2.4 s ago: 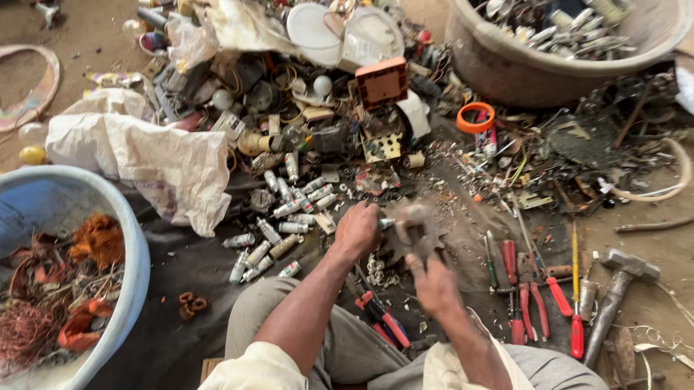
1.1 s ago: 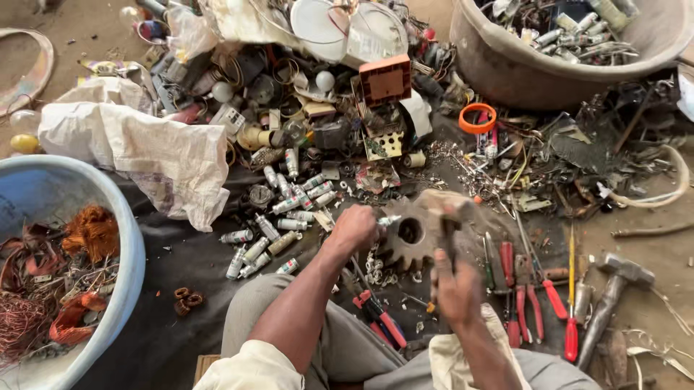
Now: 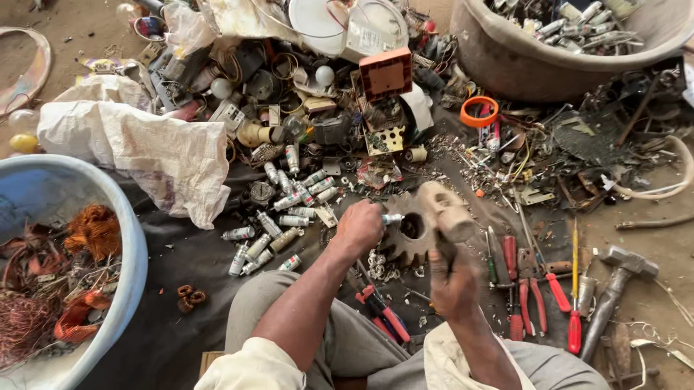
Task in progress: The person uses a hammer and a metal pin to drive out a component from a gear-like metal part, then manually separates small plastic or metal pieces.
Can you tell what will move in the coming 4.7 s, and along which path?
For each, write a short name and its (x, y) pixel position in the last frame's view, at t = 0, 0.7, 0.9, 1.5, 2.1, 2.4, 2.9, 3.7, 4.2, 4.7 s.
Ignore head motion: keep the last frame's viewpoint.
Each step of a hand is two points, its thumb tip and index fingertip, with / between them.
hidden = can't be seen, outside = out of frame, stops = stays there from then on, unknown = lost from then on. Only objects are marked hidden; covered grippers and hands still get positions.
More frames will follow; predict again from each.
rusty hammer with brownish head: (446, 233) (426, 225) (443, 228) (418, 229) (416, 228) (429, 229) (425, 250) (432, 228) stops
small silver cylindrical capacitor: (390, 219) (387, 224) (394, 217) (391, 218) (387, 221) (390, 219) (400, 226) (410, 227) (401, 230) (399, 234)
left hand: (374, 220)/(376, 221) (377, 226)/(373, 225) (376, 221)/(380, 221) (377, 214)/(383, 209) (385, 232)/(372, 230) (376, 227)/(373, 227) (394, 229)/(396, 216) (416, 222)/(408, 219) (403, 211)/(399, 223) (389, 202)/(388, 210)
right hand: (429, 251)/(439, 251) (422, 246)/(437, 246) (431, 249)/(441, 241) (422, 251)/(435, 251) (419, 247)/(432, 249) (423, 251)/(431, 247) (418, 255)/(435, 253) (414, 239)/(410, 230) (411, 244)/(409, 246) (417, 252)/(417, 258)

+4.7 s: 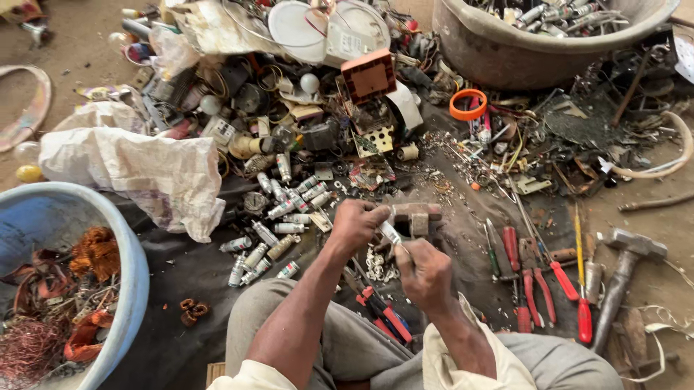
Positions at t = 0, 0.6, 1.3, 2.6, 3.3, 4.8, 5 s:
rusty hammer with brownish head: (419, 227) (419, 227) (419, 227) (419, 227) (422, 247) (437, 229) (413, 239)
small silver cylindrical capacitor: (389, 233) (413, 240) (410, 233) (505, 120) hidden hidden hidden
small silver cylindrical capacitor: (320, 199) (320, 199) (320, 199) (320, 199) hidden (381, 223) (381, 220)
left hand: (378, 202)/(379, 209) (405, 231)/(406, 231) (407, 232)/(408, 230) (312, 168)/(311, 171) (328, 194)/(322, 192) (384, 227)/(380, 222) (383, 230)/(381, 221)
right hand: (406, 249)/(407, 256) (405, 240)/(411, 228) (406, 240)/(415, 210) (502, 140)/(487, 142) (409, 273)/(425, 257) (424, 254)/(427, 258) (410, 259)/(420, 259)

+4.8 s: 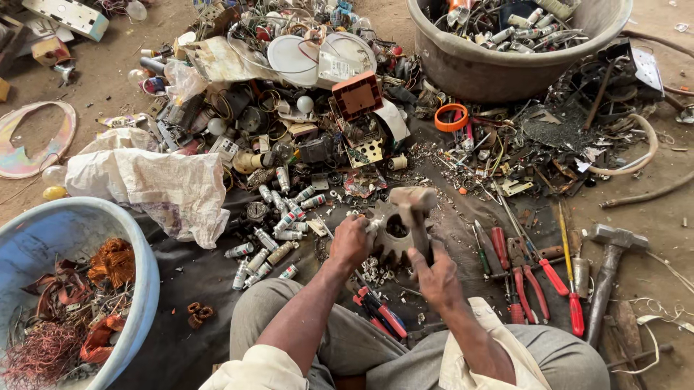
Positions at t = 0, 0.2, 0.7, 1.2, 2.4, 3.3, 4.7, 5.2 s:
rusty hammer with brownish head: (418, 225) (395, 237) (411, 216) (397, 205) (434, 203) (386, 214) (386, 225) (394, 215)
right hand: (411, 252)/(415, 257) (399, 259)/(410, 260) (441, 254)/(439, 240) (439, 246)/(434, 258) (456, 250)/(449, 259) (416, 244)/(418, 256) (426, 259)/(426, 262) (426, 252)/(431, 257)

